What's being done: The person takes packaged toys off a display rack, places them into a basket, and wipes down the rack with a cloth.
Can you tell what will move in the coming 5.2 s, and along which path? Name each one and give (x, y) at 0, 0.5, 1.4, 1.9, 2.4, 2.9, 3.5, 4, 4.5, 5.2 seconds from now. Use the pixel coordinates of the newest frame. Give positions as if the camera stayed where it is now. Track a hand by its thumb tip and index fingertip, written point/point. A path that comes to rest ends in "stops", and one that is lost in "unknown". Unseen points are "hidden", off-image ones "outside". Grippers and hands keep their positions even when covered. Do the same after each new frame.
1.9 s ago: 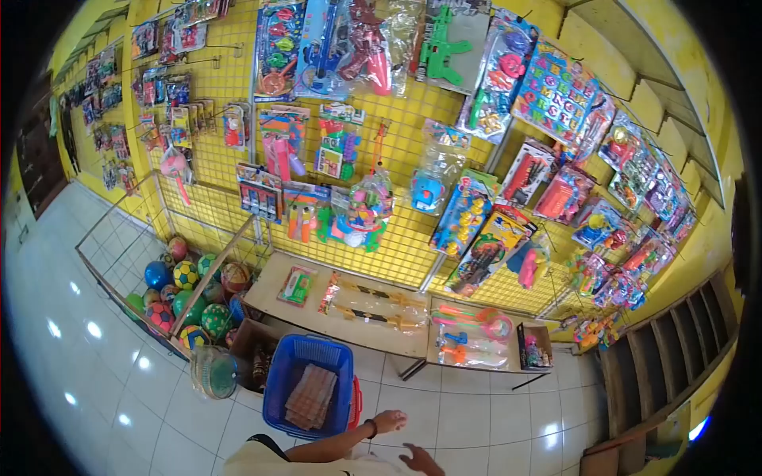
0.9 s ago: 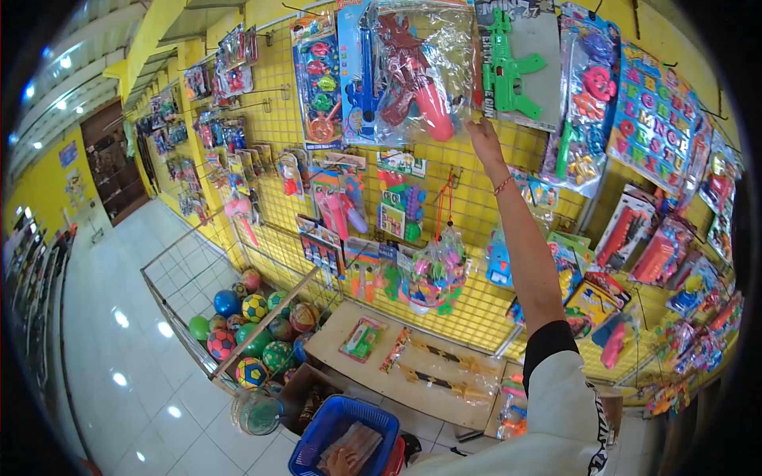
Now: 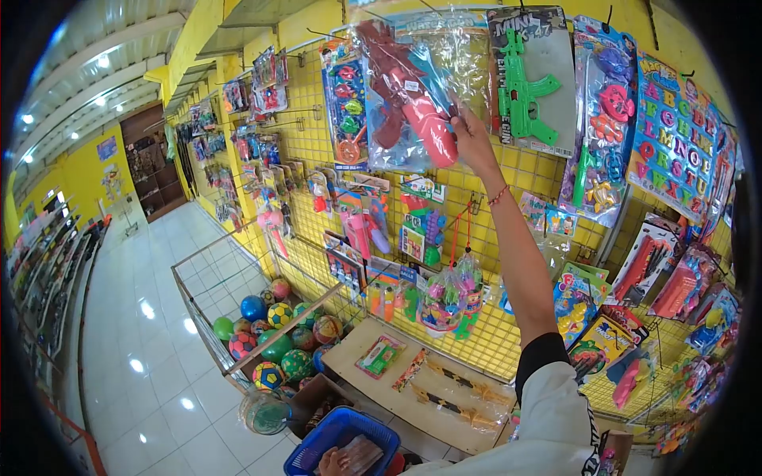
orange checked cloth: (356, 456) (356, 456) (356, 456) (357, 458) (350, 466) (340, 426) (324, 422) stops
bagged red and pink water gun: (414, 95) (292, 259) (298, 438) (293, 449) (296, 465) (284, 461) (293, 465) (314, 460) (320, 462) (317, 469)
left hand: (333, 455)/(335, 451) (290, 450)/(287, 440) (277, 451)/(271, 449) (284, 473)/(276, 473) outside outside outside (295, 471)/(290, 473) (295, 469)/(290, 474) (287, 473)/outside
right hand: (454, 121)/(450, 96) (365, 268)/(358, 259) (359, 439)/(351, 427) (365, 455)/(361, 452) (361, 449)/(357, 445) (325, 429)/(321, 428) (331, 433)/(321, 428) (396, 460)/(387, 447) outside/(434, 468) (488, 187)/(504, 174)

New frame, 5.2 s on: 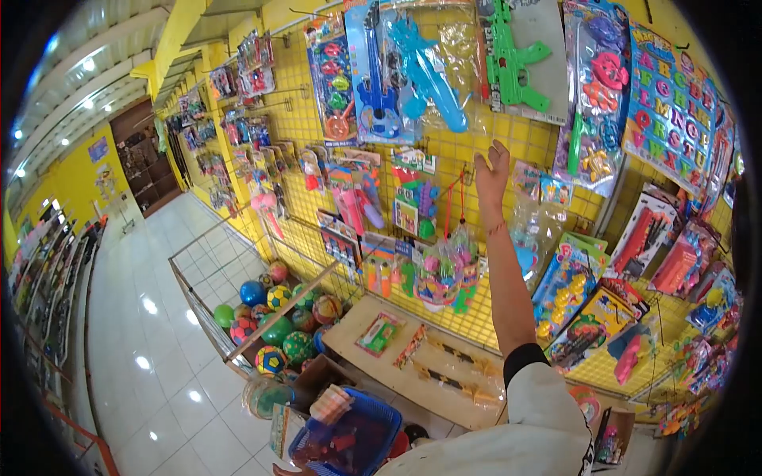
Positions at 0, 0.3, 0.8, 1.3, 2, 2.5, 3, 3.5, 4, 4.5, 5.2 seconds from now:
bagged blue water gun: (429, 71) (427, 70) (415, 71) (363, 58) (254, 427) (301, 435) (328, 434) stops
blue toy guitar pack: (377, 79) (377, 79) (377, 79) (377, 79) (377, 79) (377, 79) (377, 79) (377, 79) (377, 79) (373, 72) (322, 66)
left hand: (291, 458)/(272, 464) (314, 446)/(299, 450) (320, 446)/(304, 446) (311, 456)/(297, 455) (221, 445)/(216, 430) (297, 443)/(289, 439) (324, 440)/(312, 436) (320, 444)/(309, 447) (301, 457)/(291, 464) (293, 457)/(289, 470) (278, 453)/(269, 459)
right hand: (479, 155)/(496, 142) (464, 125)/(477, 127) (455, 122)/(450, 109) (427, 114)/(416, 97) (365, 413)/(352, 411) (403, 429)/(398, 425) (454, 464)/(453, 462) (435, 416)/(432, 411) (402, 123)/(403, 114) (391, 90)/(395, 80) (356, 72)/(362, 53)

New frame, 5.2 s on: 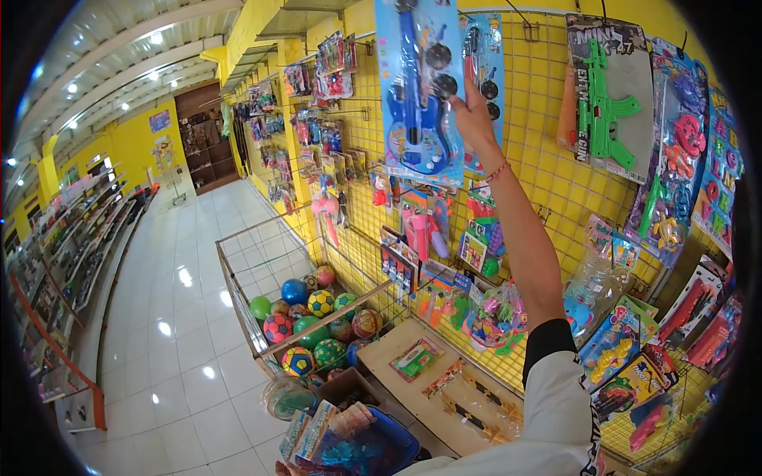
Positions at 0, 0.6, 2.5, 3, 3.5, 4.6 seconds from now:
blue toy guitar pack: (420, 83) (247, 376) (328, 452) stops
red toy guitar pack: (483, 77) (483, 77) hidden hidden (395, 105) (310, 456)
left hand: (289, 460)/(277, 463) (243, 453)/(234, 433) unknown
right hand: (455, 97)/(462, 77) (328, 405)/(322, 384) unknown

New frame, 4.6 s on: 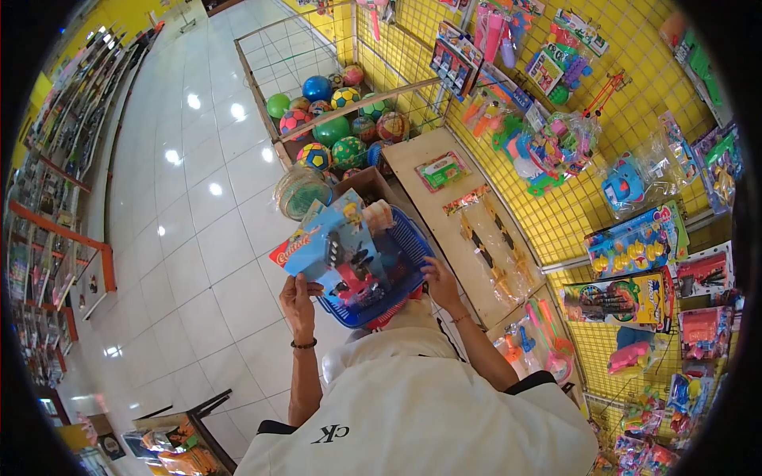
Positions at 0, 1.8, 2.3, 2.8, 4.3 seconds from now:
red toy guitar pack: (337, 253) (356, 214) stops

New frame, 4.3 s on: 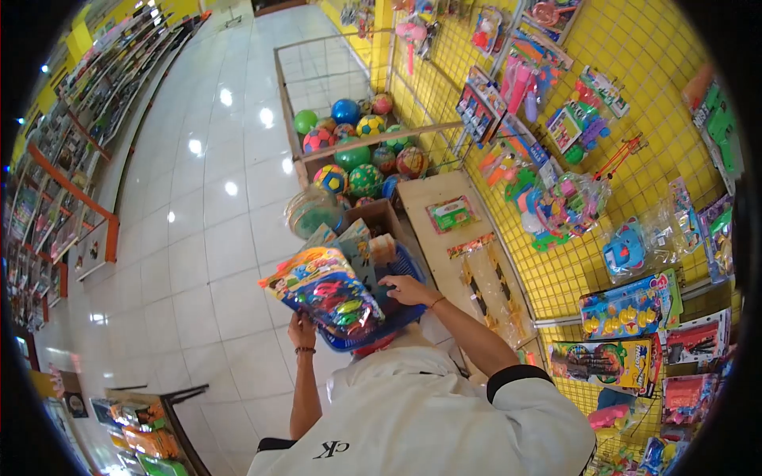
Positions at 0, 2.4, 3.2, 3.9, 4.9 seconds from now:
fishing toy pack: (550, 14) outside (317, 267) (320, 276) (329, 282)
left hand: (304, 314)/(306, 311) (293, 339)/(285, 337) (304, 320)/(300, 308) (312, 318)/(304, 308) (272, 298)/(256, 296)
right hand: (389, 290)/(382, 278) outside (374, 294)/(368, 285) (378, 304)/(380, 300) (565, 133)/(559, 119)

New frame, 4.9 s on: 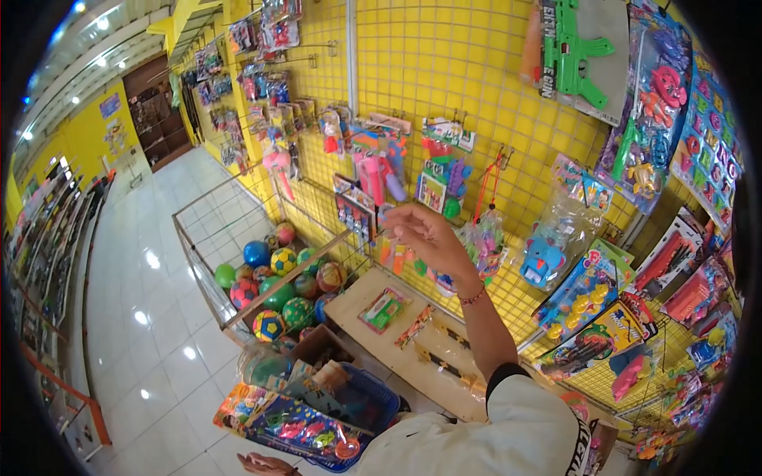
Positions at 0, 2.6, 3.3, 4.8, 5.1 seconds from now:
orange checked cloth: (331, 376) (331, 376) hidden (329, 367) (356, 336)
green toy rifle pack: (580, 50) (557, 23) (269, 324) (316, 388) (334, 374)
left hand: (250, 454)/(239, 455) (257, 471)/(258, 457) (256, 455)/(246, 435) (330, 439)/(330, 439) (340, 408)/(347, 416)
right hand: (397, 232)/(388, 220) (582, 86)/(586, 76) (379, 382)/(364, 352) (334, 361)/(331, 359) (366, 330)/(362, 328)

